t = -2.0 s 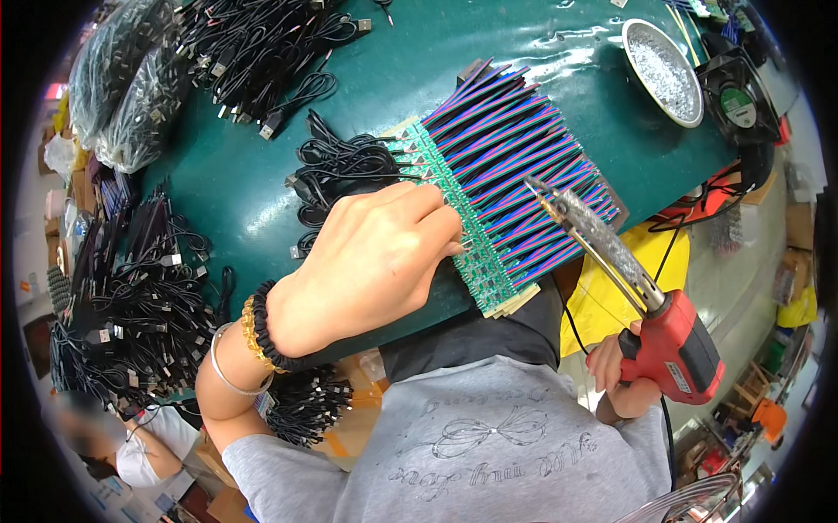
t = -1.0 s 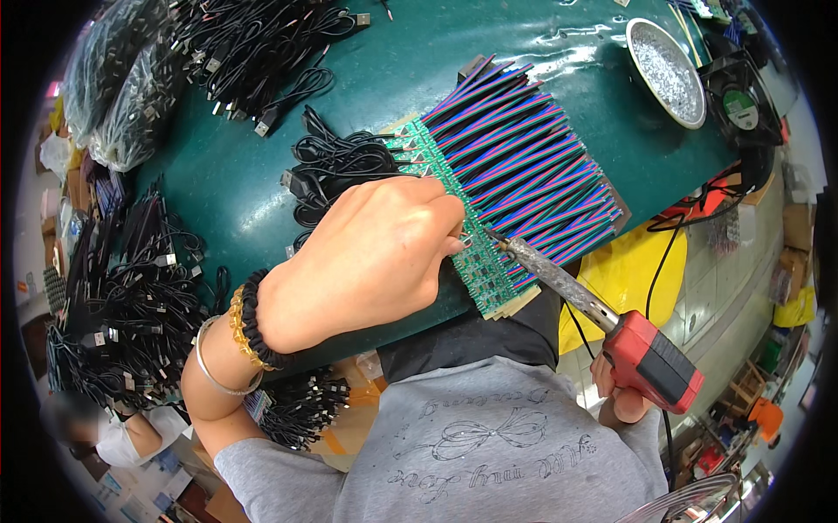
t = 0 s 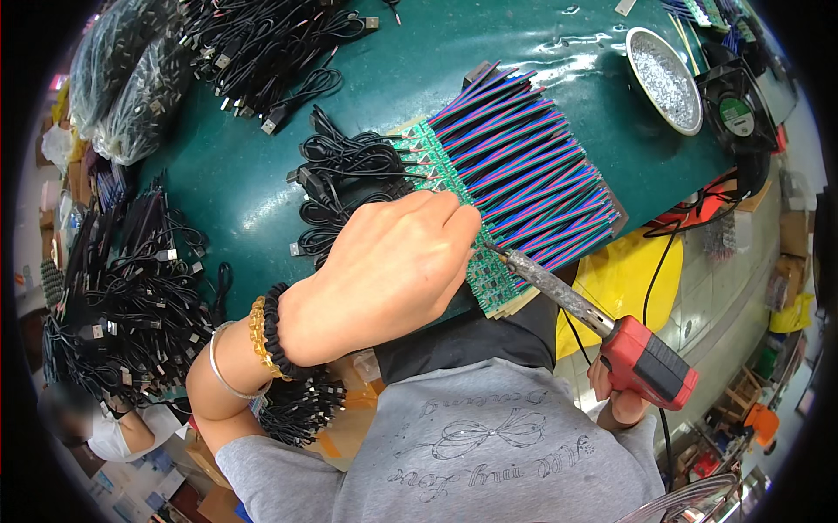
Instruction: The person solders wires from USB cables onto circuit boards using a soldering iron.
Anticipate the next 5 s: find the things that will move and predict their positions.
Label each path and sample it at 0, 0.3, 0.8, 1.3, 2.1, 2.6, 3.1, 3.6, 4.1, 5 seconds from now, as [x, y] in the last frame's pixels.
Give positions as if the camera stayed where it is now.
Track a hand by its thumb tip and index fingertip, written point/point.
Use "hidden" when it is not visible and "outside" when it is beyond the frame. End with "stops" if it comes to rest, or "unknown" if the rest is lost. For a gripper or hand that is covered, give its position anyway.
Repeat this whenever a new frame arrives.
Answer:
red soldering gun: [625, 340] [620, 339] [626, 337] [652, 306] [651, 285] [655, 269] [572, 238] [551, 264] [577, 257] [627, 347]
black USB cable: [403, 251] [404, 249] [404, 249] [374, 237] [374, 249] [374, 258] stops
black USB cable: hidden hidden hidden hidden [355, 221] [364, 289] [416, 336] [398, 332] [409, 332] [372, 239]
left hand: [457, 251]/[447, 244] [456, 248]/[450, 241] [456, 246]/[448, 238] [464, 252]/[454, 242] [363, 279]/[383, 257] [405, 284]/[407, 280] [471, 336]/[469, 335] [472, 323]/[475, 318] [485, 336]/[489, 326] [451, 255]/[449, 248]
right hand: [608, 396]/[601, 388] [605, 385]/[603, 388] [611, 384]/[605, 380] [653, 383]/[611, 302] [653, 368]/[615, 289] [598, 330]/[609, 271] [510, 328]/[508, 319] [503, 337]/[504, 311] [512, 336]/[515, 314] [606, 407]/[600, 400]

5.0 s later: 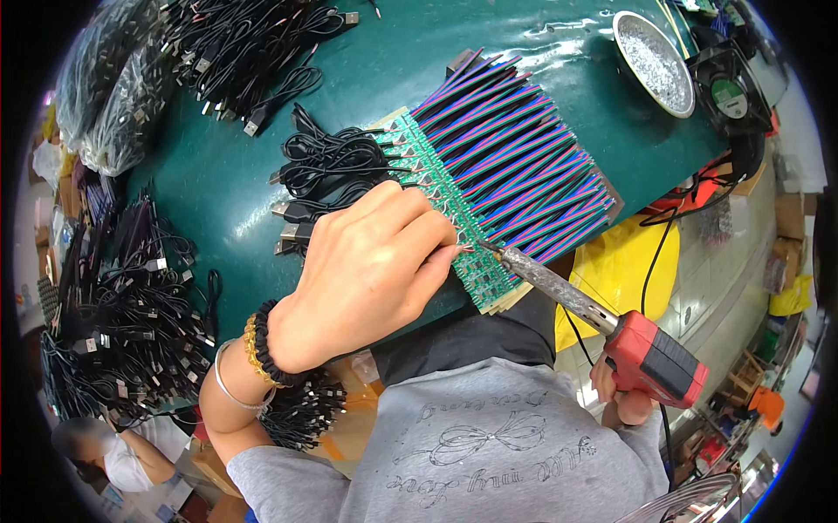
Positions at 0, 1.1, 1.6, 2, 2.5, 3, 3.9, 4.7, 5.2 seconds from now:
red soldering gun: [628, 337] [639, 329] [631, 333] [633, 331] [643, 308] [641, 276] [577, 250] [653, 326] [634, 345]
black USB cable: [283, 95] [283, 95] [283, 95] [283, 95] [283, 95] [278, 97] [452, 366] [439, 297] [440, 297]
left hand: [441, 250]/[438, 243] [441, 248]/[440, 243] [444, 252]/[447, 250] [444, 252]/[442, 250] [446, 258]/[443, 249] [285, 116]/[277, 101] [488, 379]/[490, 317] [454, 273]/[447, 269] [458, 273]/[449, 271]
right hand: [610, 399]/[604, 393] [625, 402]/[605, 378] [622, 397]/[612, 364] [615, 376]/[608, 378] [648, 382]/[603, 332] [644, 358]/[611, 280] [510, 332]/[511, 314] [605, 385]/[601, 325] [612, 400]/[605, 396]

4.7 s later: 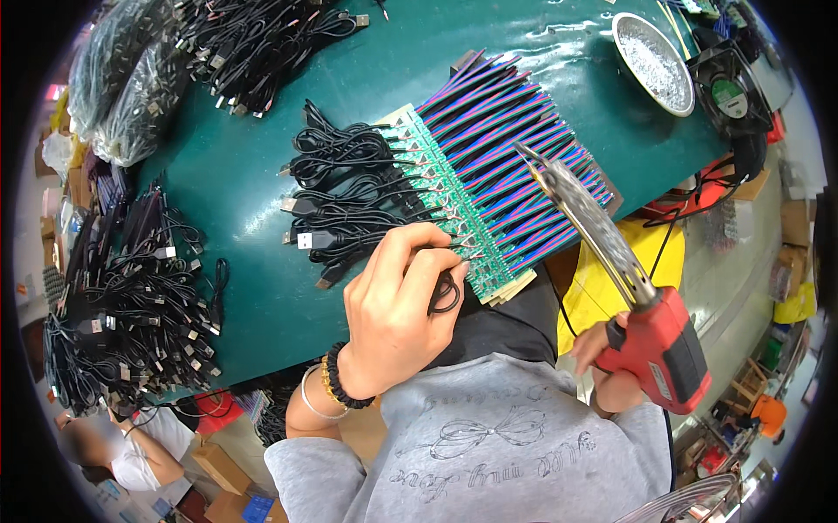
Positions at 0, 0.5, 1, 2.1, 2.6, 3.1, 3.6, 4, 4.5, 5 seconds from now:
red soldering gun: [652, 320] [634, 342] [638, 343] [630, 352] [627, 352] [627, 353] [634, 346] [653, 311] [662, 274] [666, 260]
black USB cable: [439, 288] [439, 288] [439, 287] [439, 279] [439, 280] [440, 283] [440, 285] [434, 279] [400, 279] [400, 279]
left hand: [454, 265]/[446, 259] [457, 266]/[448, 262] [457, 265]/[448, 261] [449, 270]/[448, 263] [446, 272]/[449, 260] [452, 270]/[447, 261] [454, 269]/[445, 262] [453, 267]/[448, 260] [100, 464]/outside unknown
right hand: [604, 380]/[600, 319] [612, 397]/[605, 393] [613, 395]/[609, 388] [605, 411]/[611, 377] [606, 404]/[611, 383] [612, 399]/[608, 378] [608, 401]/[605, 392] [652, 406]/[609, 314] [668, 349]/[613, 274] [678, 338]/[626, 267]

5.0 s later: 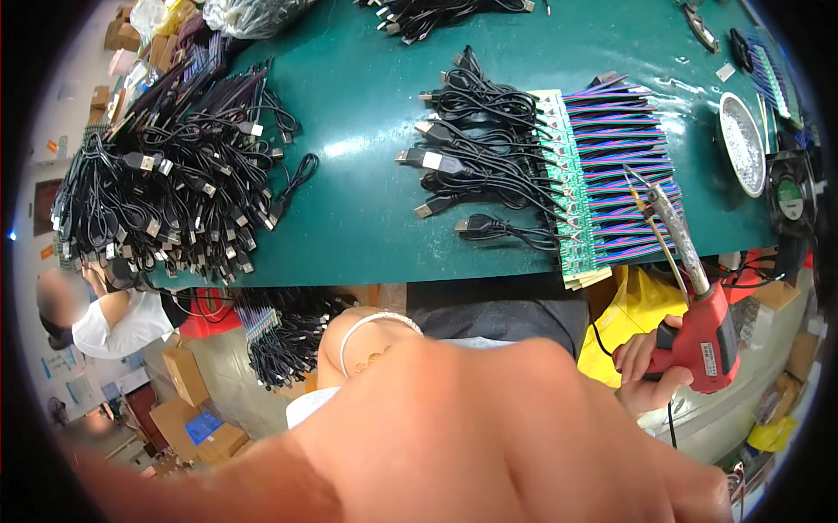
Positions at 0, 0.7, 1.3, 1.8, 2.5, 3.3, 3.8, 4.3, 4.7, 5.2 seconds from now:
red soldering gun: [704, 314] [704, 312] [722, 317] [663, 261] [644, 284] [644, 392] [651, 393] [653, 391] [647, 393] [676, 377]
black USB cable: hidden hidden [450, 4] [501, 282] [505, 307] [507, 248] stops
left hand: [111, 443]/outside [363, 27]/[406, 60] [469, 5]/outside [559, 293]/[568, 286] [560, 306]/[566, 298] [552, 251]/[556, 242] [554, 250]/[554, 244] [558, 254]/[557, 245] stops
right hand: [694, 383]/[670, 310] [696, 383]/[674, 310] [696, 369]/[691, 308] [593, 305]/[605, 274] [580, 320]/[583, 314] [607, 438]/[604, 428] [609, 440]/[607, 431] [632, 451]/[614, 423] [616, 422]/[619, 416] [656, 437]/[643, 360]

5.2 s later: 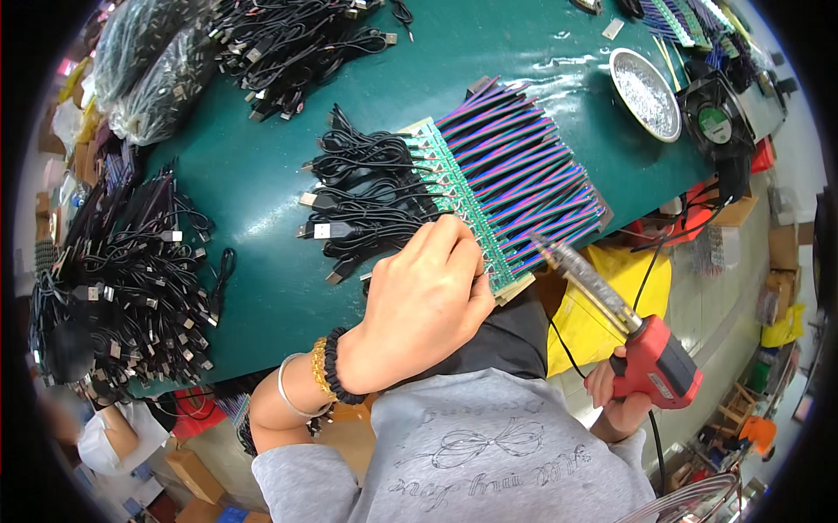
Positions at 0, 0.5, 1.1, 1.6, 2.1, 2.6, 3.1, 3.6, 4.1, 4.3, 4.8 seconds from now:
red soldering gun: [647, 343] [658, 278] [649, 258] [651, 259] [555, 266] [585, 289] [659, 353] [607, 304] [592, 299] [648, 331] [632, 373]
black USB cable: hidden hidden [257, 29] [382, 240] [451, 330] [461, 352] [441, 296] [475, 351] [473, 358] [448, 303] [422, 305]
left hand: [476, 275]/[469, 271] [472, 269]/[459, 257] outside/[263, 14] [444, 195]/[434, 174] [492, 323]/[499, 312] [498, 349]/[500, 340] [472, 290]/[468, 288] [501, 347]/[503, 333] [499, 355]/[502, 342] [477, 304]/[472, 299] [474, 287]/[469, 286]
right hand: [647, 408]/[607, 338] [660, 360]/[613, 282] [651, 320]/[616, 268] [577, 309]/[604, 255] [510, 329]/[534, 281] [517, 348]/[519, 342] [652, 444]/[615, 351] [538, 356]/[536, 336] [538, 345]/[528, 342] [601, 402]/[576, 339] [616, 445]/[603, 418]

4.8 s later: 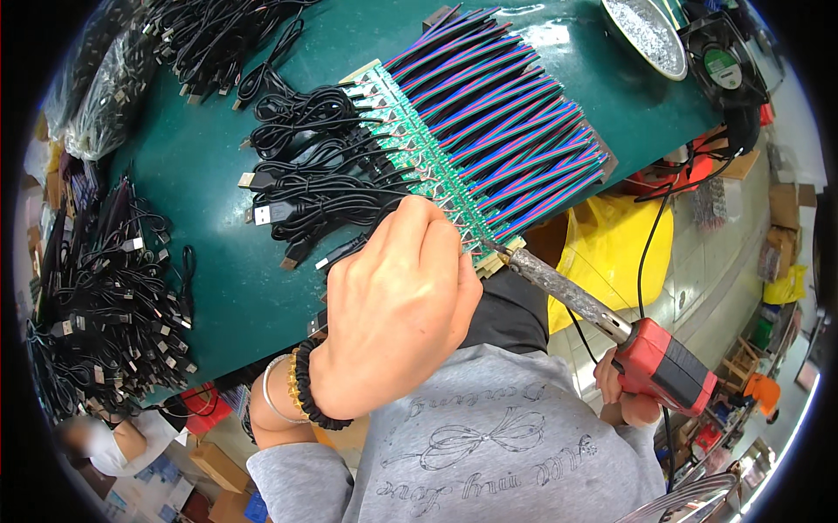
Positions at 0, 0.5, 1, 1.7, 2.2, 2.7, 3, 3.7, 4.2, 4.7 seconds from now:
red soldering gun: [642, 345] [640, 344] [655, 339] [637, 345] [641, 348] [649, 327] [665, 287] [717, 255] [717, 218] [722, 155]
green circuit board strip with colored wires: [461, 146] [461, 146] [461, 146] [461, 146] [461, 146] [461, 146] [461, 146] [456, 149] [274, 351] [243, 453]
left hand: [454, 258]/[444, 259] [453, 258]/[444, 260] [457, 260]/[441, 262] [461, 259]/[448, 260] [462, 262]/[445, 260] [459, 261]/[441, 258] [377, 148]/[359, 114] [358, 105]/[344, 80] [166, 316]/[142, 276] [215, 465]/[209, 460]
right hand: [625, 427]/[610, 394] [630, 422]/[613, 375] [657, 443]/[611, 350] [636, 420]/[609, 394] [625, 418]/[605, 392] [641, 418]/[607, 347] [656, 386]/[620, 278] [705, 335]/[670, 242] [712, 285]/[674, 202] [717, 213]/[673, 165]

